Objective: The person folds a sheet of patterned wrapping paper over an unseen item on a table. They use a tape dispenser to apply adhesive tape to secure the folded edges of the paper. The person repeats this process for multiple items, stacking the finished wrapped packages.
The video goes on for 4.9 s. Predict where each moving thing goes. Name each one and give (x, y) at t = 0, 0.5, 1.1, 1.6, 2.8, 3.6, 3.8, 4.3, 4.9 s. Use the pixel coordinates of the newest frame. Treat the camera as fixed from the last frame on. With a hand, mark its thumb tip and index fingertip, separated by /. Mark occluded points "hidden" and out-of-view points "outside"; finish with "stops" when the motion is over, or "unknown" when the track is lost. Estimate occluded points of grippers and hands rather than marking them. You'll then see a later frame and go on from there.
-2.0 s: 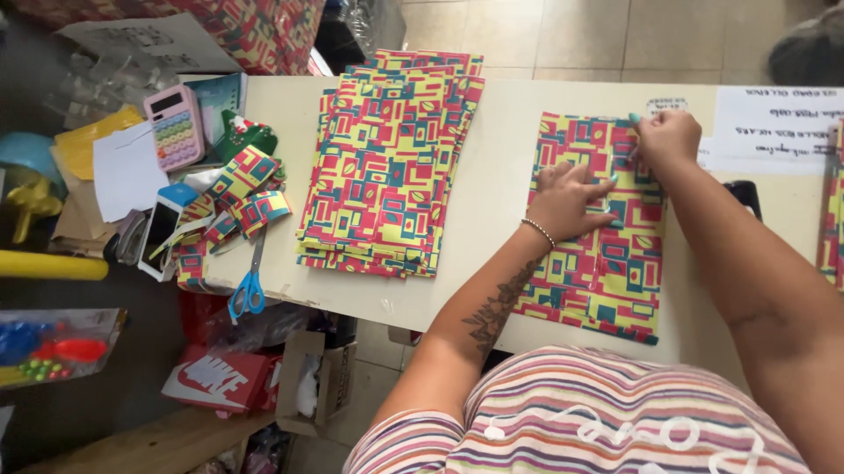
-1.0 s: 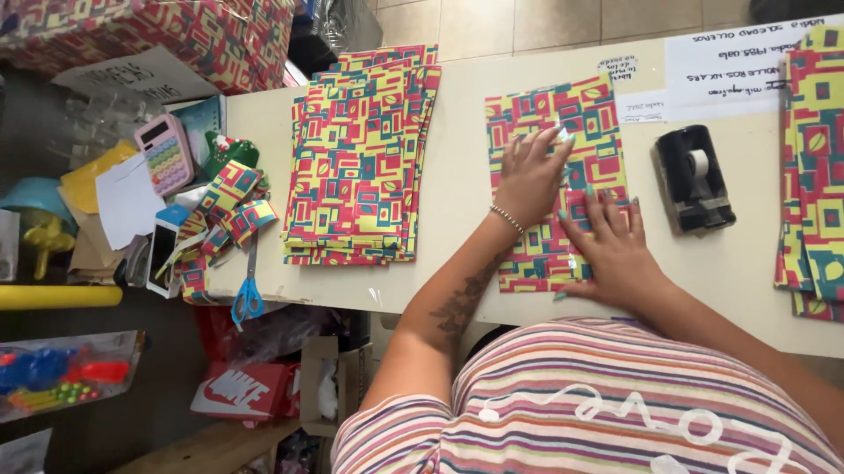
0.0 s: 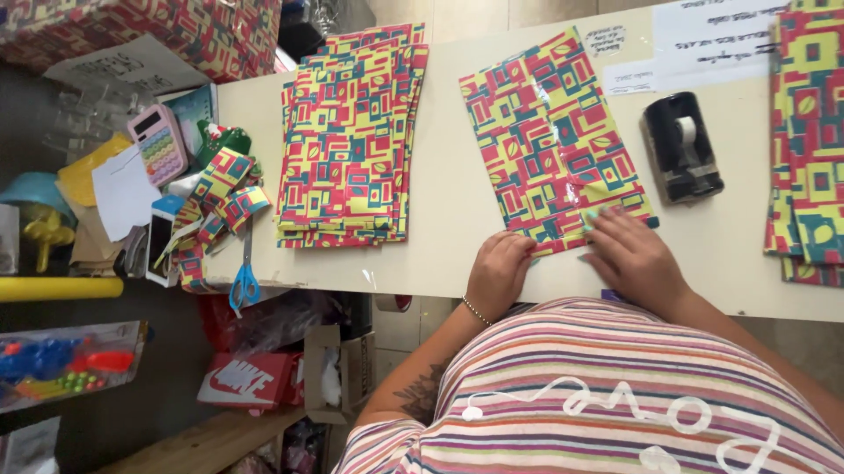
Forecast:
patterned wrapping paper package: (557, 142) (818, 61) outside outside (832, 127) stops
patterned wrapping paper package: (343, 147) (343, 147) (343, 147) (350, 150) (573, 149) (573, 160) (573, 160) (576, 162) (565, 162)
black tape dispenser: (682, 147) (682, 147) (682, 147) (682, 147) (706, 137) (698, 131) stops
left hand: (532, 253)/(534, 243) (510, 232)/(501, 208) (455, 214)/(437, 177) (397, 244)/(397, 221) (620, 265)/(625, 226) (688, 181)/(724, 154) (693, 191)/(730, 168) (579, 207)/(609, 156) (573, 254)/(572, 187)
right hand: (582, 256)/(587, 234) outside outside outside (695, 197)/(742, 167) (722, 192)/(722, 184) (730, 191)/(726, 187) (734, 225)/(735, 225) (624, 211)/(649, 170)

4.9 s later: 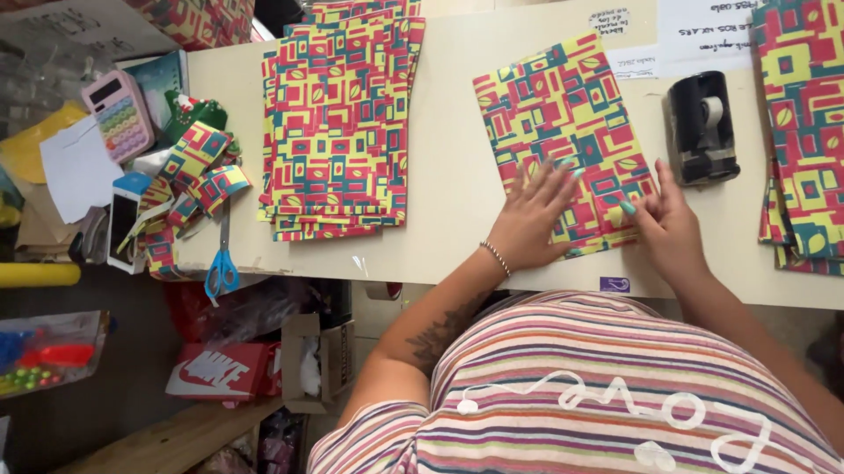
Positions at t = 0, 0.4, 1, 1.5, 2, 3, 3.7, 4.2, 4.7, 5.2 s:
left hand: (577, 246)/(580, 176) (577, 246)/(598, 164) (578, 240)/(603, 175) (576, 243)/(590, 152) (577, 240)/(600, 189) (580, 241)/(604, 178) (699, 169)/(710, 137) (695, 170)/(733, 157) (684, 183)/(681, 177) (623, 181)/(637, 154)
right hand: (634, 202)/(660, 161) (610, 207)/(634, 161) (611, 201)/(627, 161) (599, 195)/(644, 147) (595, 199)/(627, 140) (611, 218)/(658, 146) (738, 164)/(734, 177) (741, 172)/(740, 170) (689, 183)/(688, 184) (656, 164)/(645, 168)

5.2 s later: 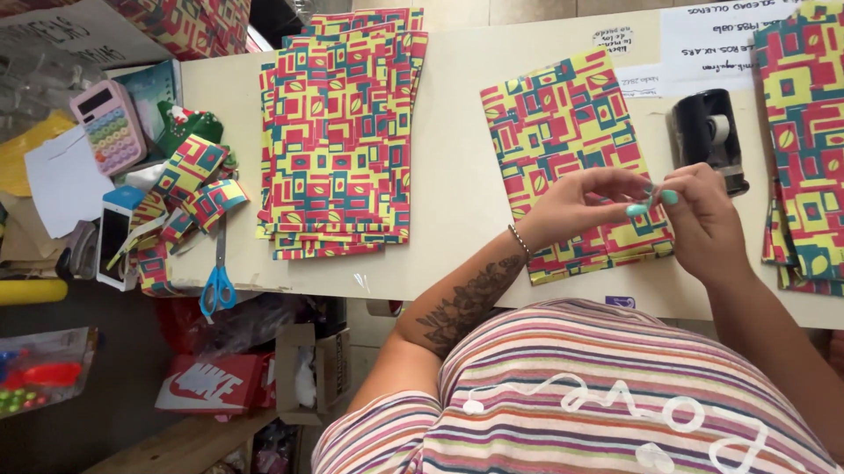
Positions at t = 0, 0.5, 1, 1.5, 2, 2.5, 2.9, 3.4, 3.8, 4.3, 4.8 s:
left hand: (634, 212)/(648, 184) (631, 204)/(636, 204) (611, 174)/(599, 180) (598, 137)/(587, 140) (577, 123)/(583, 116) (578, 126)/(577, 116) (568, 124)/(579, 120) (712, 195)/(716, 163) (715, 194)/(714, 159) (709, 189)/(738, 175) (604, 137)/(609, 90)
right hand: (666, 194)/(654, 196) (659, 206)/(644, 216) (628, 195)/(628, 198) (605, 163)/(606, 166) (590, 162)/(618, 155) (585, 157)/(601, 157) (597, 189)/(629, 191) (734, 157)/(736, 172) (751, 189)/(747, 200) (738, 193)/(739, 191) (685, 174)/(678, 171)

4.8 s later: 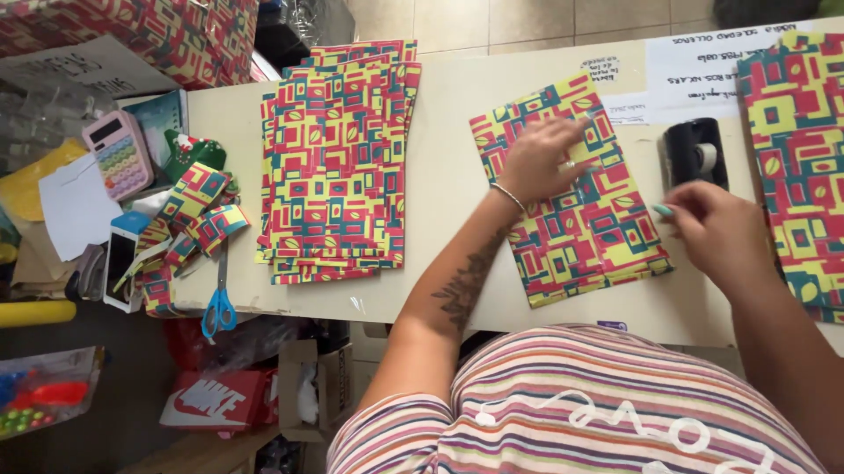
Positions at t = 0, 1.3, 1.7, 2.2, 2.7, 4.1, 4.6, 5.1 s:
patterned wrapping paper package: (571, 191) (578, 191) (578, 192) (690, 178) outside hidden (775, 177) (775, 177)
patterned wrapping paper package: (334, 165) (334, 165) (334, 165) (334, 165) (334, 165) (367, 170) (465, 155) (571, 188)
left hand: (592, 170)/(595, 125) (574, 169)/(560, 106) (574, 174)/(570, 117) (542, 176)/(517, 117) (469, 234)/(454, 191) (427, 259)/(430, 228) (531, 233)/(554, 209) (635, 269)/(660, 242)
right hand: (672, 208)/(665, 204) (569, 143)/(628, 109) (607, 235)/(657, 212) outside outside (671, 230)/(723, 190) (695, 211)/(721, 192) (723, 178)/(723, 185)

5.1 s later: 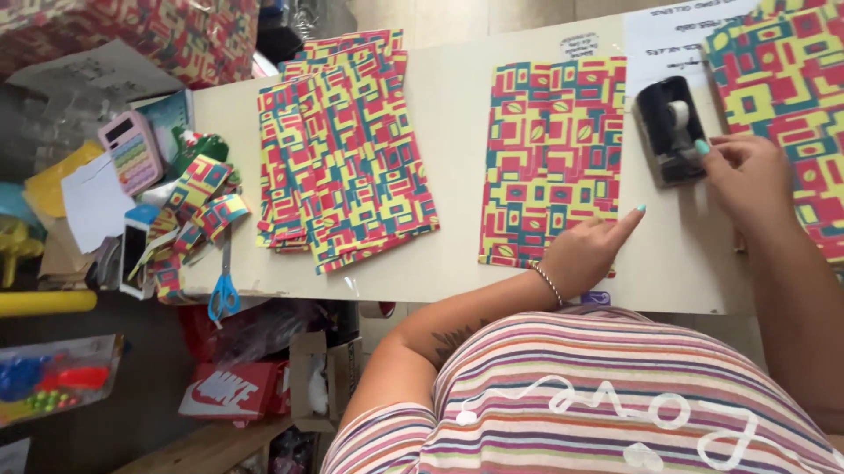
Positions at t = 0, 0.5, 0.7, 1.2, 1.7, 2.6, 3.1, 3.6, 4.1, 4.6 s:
left hand: (617, 241)/(639, 212) (670, 180)/(674, 139) (668, 169)/(696, 144) (661, 176)/(696, 160) (525, 254)/(537, 197) (550, 258)/(534, 198) (551, 257)/(539, 193) (550, 259)/(535, 188) (552, 257)/(548, 200) (554, 257)/(549, 192)
right hand: (704, 146)/(705, 154) (701, 135)/(699, 152) (724, 151)/(733, 146) (714, 182)/(708, 176) (670, 227)/(668, 227) (557, 211)/(590, 177) (566, 216)/(593, 183) (557, 207)/(594, 168) (559, 208)/(615, 165) (563, 224)/(615, 160)

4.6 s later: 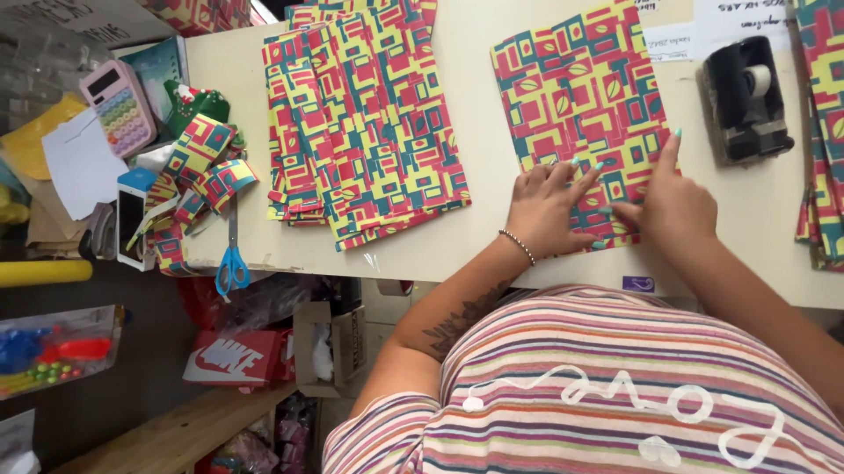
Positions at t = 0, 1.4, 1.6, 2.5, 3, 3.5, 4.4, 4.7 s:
left hand: (597, 240)/(597, 167) (727, 151)/(776, 135) (711, 146)/(732, 108) (575, 167)/(564, 102) (573, 167)/(573, 103) (574, 168)/(567, 100) (579, 166)/(570, 114) (578, 184)/(581, 145)
right hand: (611, 203)/(676, 134) (772, 161)/(774, 161) (743, 167)/(746, 170) (584, 124)/(621, 76) (580, 127)/(619, 81) (601, 108)/(628, 64) (587, 108)/(614, 54) (591, 114)/(618, 56)

